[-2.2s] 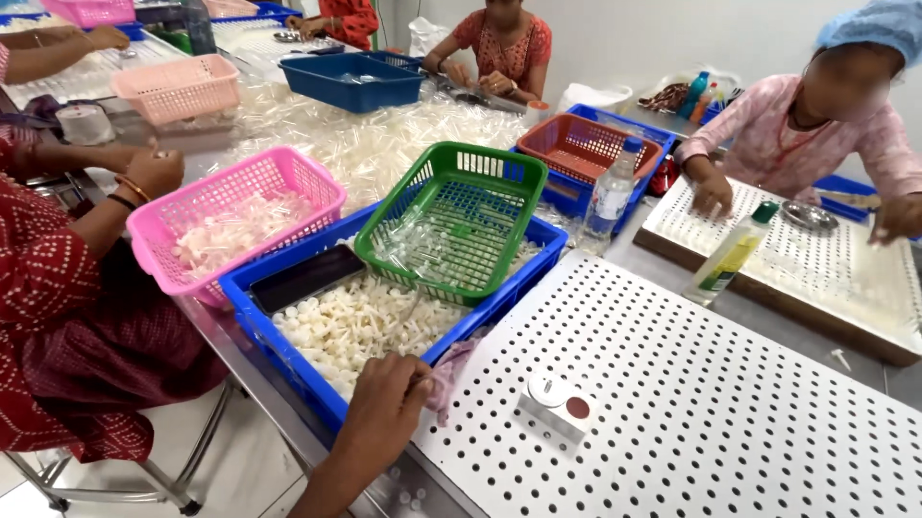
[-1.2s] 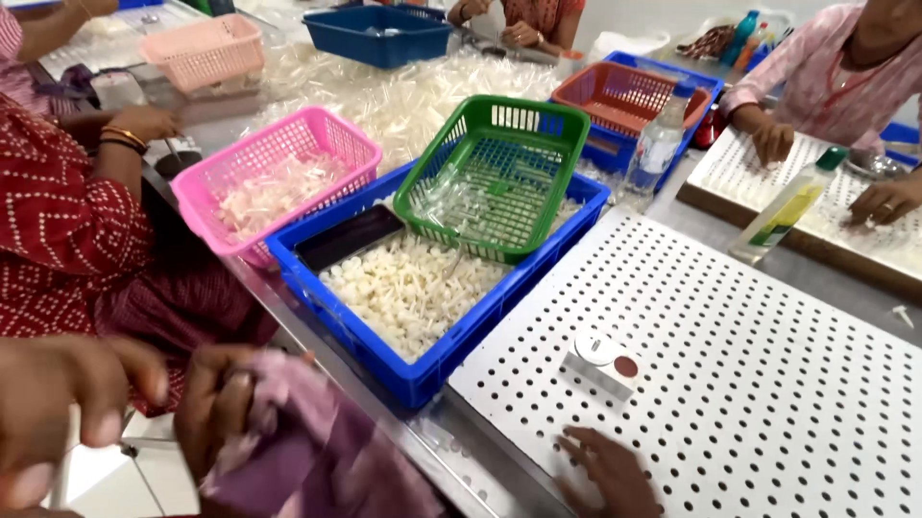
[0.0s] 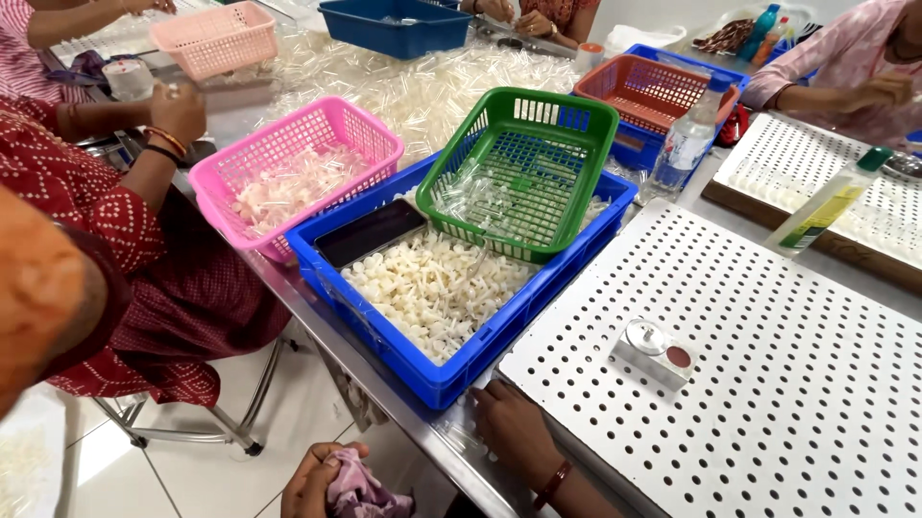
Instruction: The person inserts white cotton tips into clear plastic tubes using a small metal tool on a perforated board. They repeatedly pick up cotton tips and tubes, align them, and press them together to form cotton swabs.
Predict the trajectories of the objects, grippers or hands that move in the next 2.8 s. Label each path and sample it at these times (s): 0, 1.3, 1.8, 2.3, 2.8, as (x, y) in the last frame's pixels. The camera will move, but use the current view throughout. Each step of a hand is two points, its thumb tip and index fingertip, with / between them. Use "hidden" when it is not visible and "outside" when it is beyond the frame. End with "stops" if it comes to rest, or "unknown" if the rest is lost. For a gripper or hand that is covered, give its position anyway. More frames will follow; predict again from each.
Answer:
pink-purple cloth: (360, 489) outside (382, 517) hidden hidden
white perforated board: (735, 367) (735, 367) (735, 367) (735, 367) (786, 424)
left hand: (332, 463)/(350, 454) (369, 500)/(384, 493) (373, 494)/(387, 488) (505, 453)/(516, 432) (497, 440)/(522, 411)
right hand: (481, 415)/(472, 391) (506, 442)/(487, 421) (452, 442)/(441, 421) (661, 496)/(657, 465) outside

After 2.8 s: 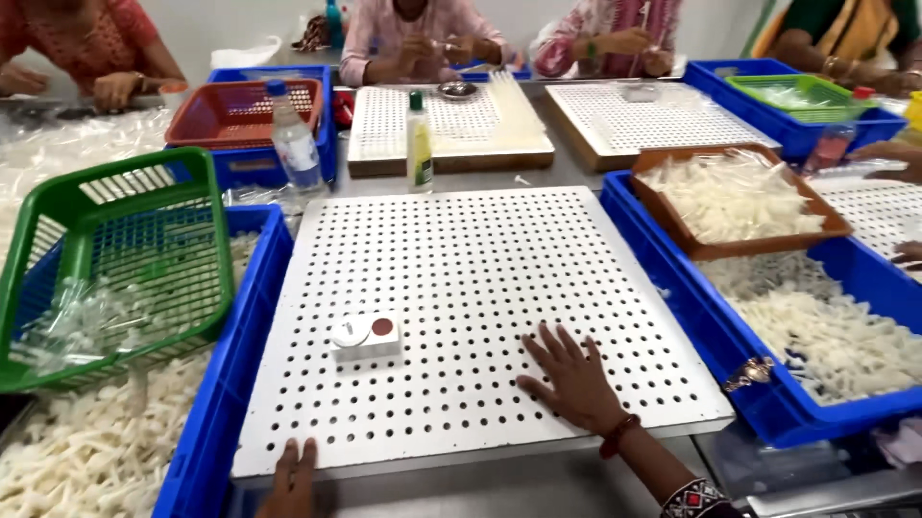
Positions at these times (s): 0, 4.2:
white perforated board: (461, 309) (456, 340)
left hand: (308, 488)/(315, 444) outside
right hand: (522, 386)/(529, 340) (507, 339)/(503, 334)

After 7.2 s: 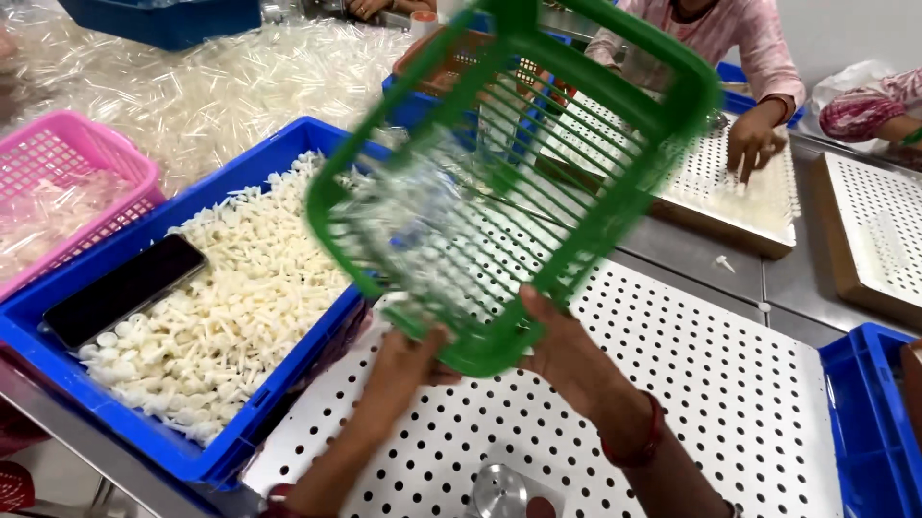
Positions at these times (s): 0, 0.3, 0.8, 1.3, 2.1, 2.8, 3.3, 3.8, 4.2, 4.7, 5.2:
green plastic basket: (511, 180) (643, 176) (603, 206) (584, 346) (436, 186) (554, 327) (427, 148) (288, 97) (287, 149) stops
bunch of clear plastic tubes: (403, 223) (539, 264) (531, 278) (517, 335) (477, 329) (477, 329) (486, 347) (480, 338) (486, 329) (483, 318) (483, 318)
left hand: (437, 321)/(442, 321) (495, 325)/(469, 318) (454, 257)/(434, 230) (448, 261)/(442, 274) (428, 245)/(437, 251) (445, 255)/(453, 264) (418, 234)/(423, 234) (336, 219)/(301, 194) (312, 234)/(273, 225) (472, 438)/(421, 377) (312, 372)/(276, 335)
right hand: (534, 297)/(520, 286) (614, 313)/(633, 289) (619, 309)/(636, 279) (604, 318)/(609, 304) (529, 295)/(530, 269) (503, 313)/(505, 292) (461, 310)/(455, 269) (457, 299)/(453, 274) (466, 296)/(458, 270) (519, 336)/(508, 299) (456, 374)/(443, 339)

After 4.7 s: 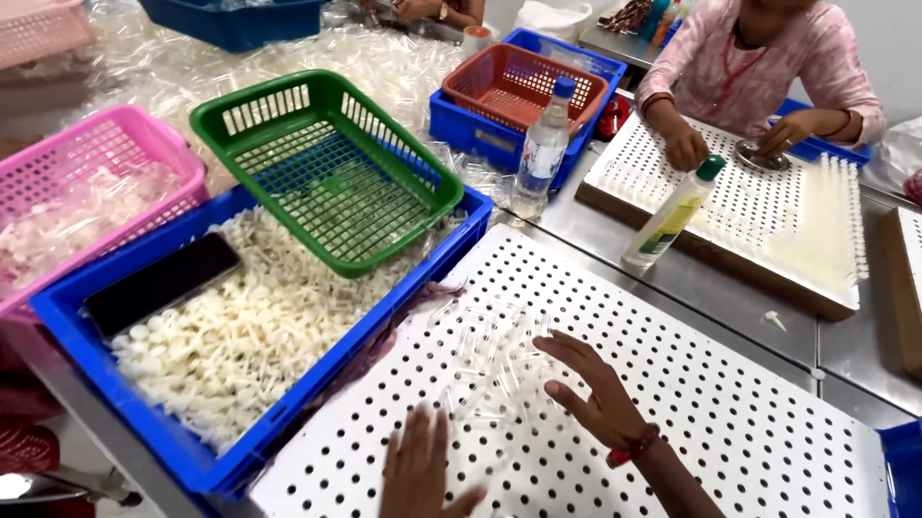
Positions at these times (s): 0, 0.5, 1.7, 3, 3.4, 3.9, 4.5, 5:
handful of white tips: hidden hidden (265, 278) (427, 428) (426, 420) (413, 430) stops
left hand: (484, 483)/(437, 412) (327, 397)/(296, 353) (240, 266)/(260, 259) (406, 365)/(420, 355) (415, 427)/(426, 396) (363, 512)/(367, 480) outside/(433, 513) outside/(436, 516)
right hand: (547, 386)/(538, 342) (476, 419)/(465, 378) (278, 256)/(278, 259) (448, 357)/(430, 354) (575, 434)/(565, 405) outside/(584, 483) outside/(528, 458) outside/(580, 478)

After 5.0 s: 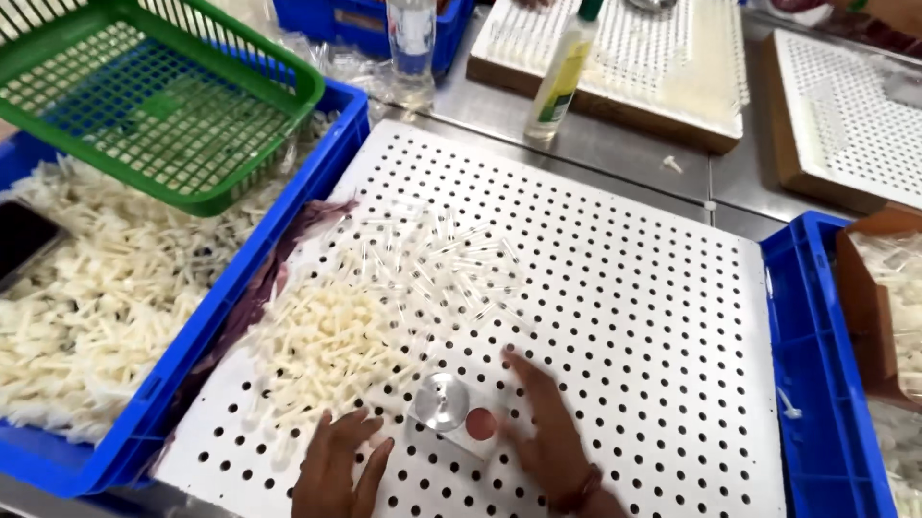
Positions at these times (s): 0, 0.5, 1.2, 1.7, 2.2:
single white tip: hidden (447, 448) (463, 463) (474, 473) (642, 301)
single clear plastic tube: hidden (563, 368) (528, 423) (494, 479) (631, 303)
left hand: (388, 444)/(380, 421) (446, 469)/(416, 438) (434, 506)/(440, 485) (462, 474)/(470, 450) (417, 414)/(421, 390)
right hand: (487, 419)/(511, 353) (555, 381)/(558, 364) (510, 444)/(493, 407) (510, 481)/(507, 451) (656, 308)/(656, 298)

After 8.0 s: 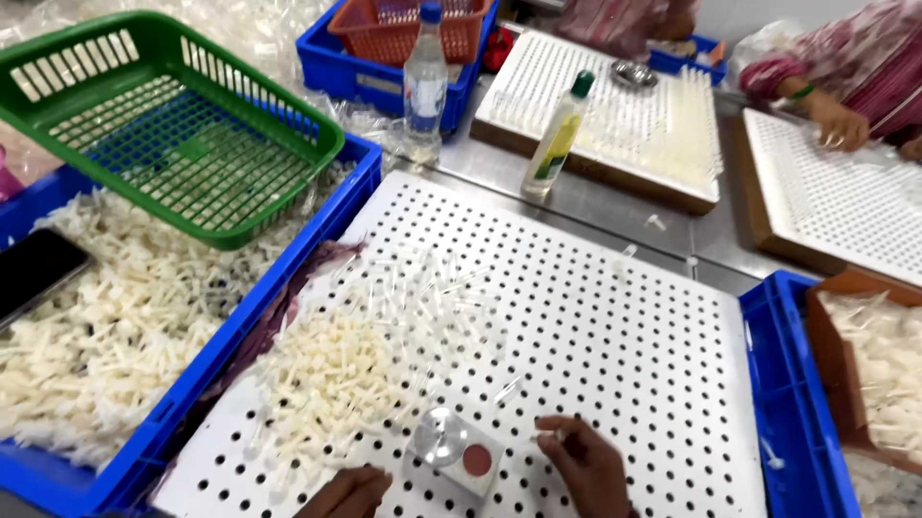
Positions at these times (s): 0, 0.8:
right hand: (541, 445)/(543, 429) (502, 471)/(488, 437)

